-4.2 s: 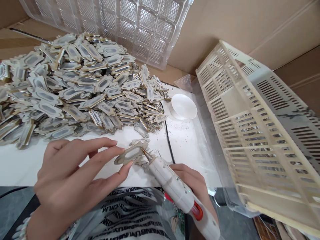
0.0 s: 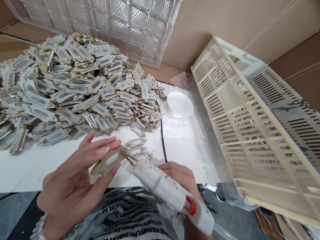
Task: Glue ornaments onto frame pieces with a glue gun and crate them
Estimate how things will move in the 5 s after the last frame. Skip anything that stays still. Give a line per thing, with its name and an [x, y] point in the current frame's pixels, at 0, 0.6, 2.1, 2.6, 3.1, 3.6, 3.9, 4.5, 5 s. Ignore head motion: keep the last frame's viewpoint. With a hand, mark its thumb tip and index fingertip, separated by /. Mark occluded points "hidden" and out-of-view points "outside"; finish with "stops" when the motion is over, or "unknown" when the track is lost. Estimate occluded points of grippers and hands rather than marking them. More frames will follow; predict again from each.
white hot glue gun: [169, 192] [171, 190] [203, 165] [204, 166] [182, 184] [175, 185] [175, 184] [176, 183] [196, 170]
ornate metal frame piece: [109, 161] [103, 158] hidden hidden hidden hidden hidden hidden hidden
ornate metal frame piece: [137, 151] [137, 151] [137, 151] [134, 152] [129, 148] [129, 152] [128, 152] [128, 152] [141, 163]
left hand: [114, 163]/[108, 148] [112, 160]/[99, 149] unknown
right hand: [159, 188]/[150, 184] [162, 185]/[152, 184] [180, 162]/[178, 160] [182, 161]/[180, 164] [173, 175]/[168, 180] [168, 176]/[161, 177] [168, 177]/[160, 176] [170, 174]/[165, 182] [168, 171]/[167, 166]

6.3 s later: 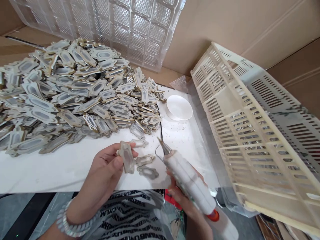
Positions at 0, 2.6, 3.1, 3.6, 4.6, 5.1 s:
white hot glue gun: [195, 188] [195, 181] [197, 178] [199, 177] [180, 189] [175, 188]
ornate metal frame piece: [127, 157] hidden hidden outside stops
ornate metal frame piece: [145, 160] [145, 160] [145, 160] [145, 160] [131, 149] [130, 153]
right hand: [167, 183]/[163, 178] [175, 172]/[170, 173] [174, 170]/[170, 173] [176, 169]/[172, 170] [172, 178]/[166, 185] [165, 179]/[163, 183]

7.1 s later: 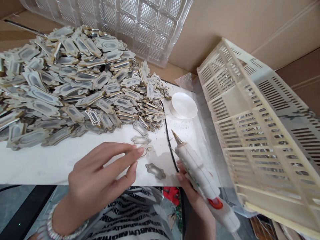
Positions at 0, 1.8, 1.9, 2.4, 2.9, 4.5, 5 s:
white hot glue gun: [202, 179] [209, 174] [202, 186] [178, 193] [176, 193] [222, 172] [222, 170]
ornate metal frame piece: [142, 152] [144, 169] [123, 147] [118, 153] [119, 154] hidden hidden
left hand: [128, 159]/[140, 154] [145, 175]/[147, 148] [131, 152]/[119, 133] [124, 155]/[114, 144] [128, 156]/[111, 146] unknown
right hand: [176, 170]/[176, 175] [175, 186]/[171, 171] [174, 180]/[170, 176] [169, 178]/[159, 180] [167, 179]/[162, 183] [190, 161]/[192, 171] [191, 160]/[194, 172]

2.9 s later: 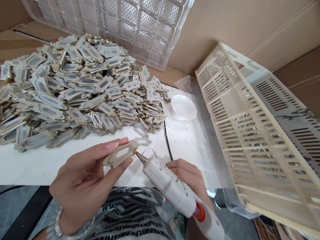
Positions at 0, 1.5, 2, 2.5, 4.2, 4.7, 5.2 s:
white hot glue gun: [176, 193] [222, 172] [222, 170] [220, 169] [181, 190] [180, 189] [190, 175]
ornate metal frame piece: [121, 154] hidden hidden [3, 127] stops
ornate metal frame piece: [156, 172] [156, 172] [156, 172] [156, 172] hidden [133, 155] [143, 164]
right hand: [167, 179]/[162, 183] [189, 162]/[193, 171] [191, 160]/[194, 173] [190, 160]/[194, 173] [172, 176]/[166, 191] [170, 177]/[166, 188] [174, 169]/[172, 176]

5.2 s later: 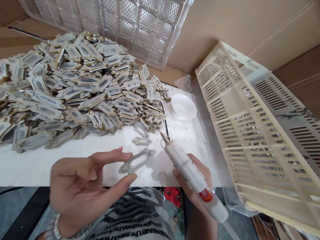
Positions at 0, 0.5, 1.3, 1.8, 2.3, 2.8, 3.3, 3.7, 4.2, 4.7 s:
white hot glue gun: [191, 175] [200, 175] [196, 185] [193, 187] [191, 190] [188, 193] [174, 196] [171, 195] [172, 194] [170, 192]
ornate metal frame piece: [144, 164] [161, 177] [159, 187] [160, 193] [127, 151] [118, 143] [120, 148] [120, 151] [119, 151] [115, 153]
right hand: [174, 168]/[173, 175] [170, 189]/[165, 174] [161, 205]/[154, 182] unknown

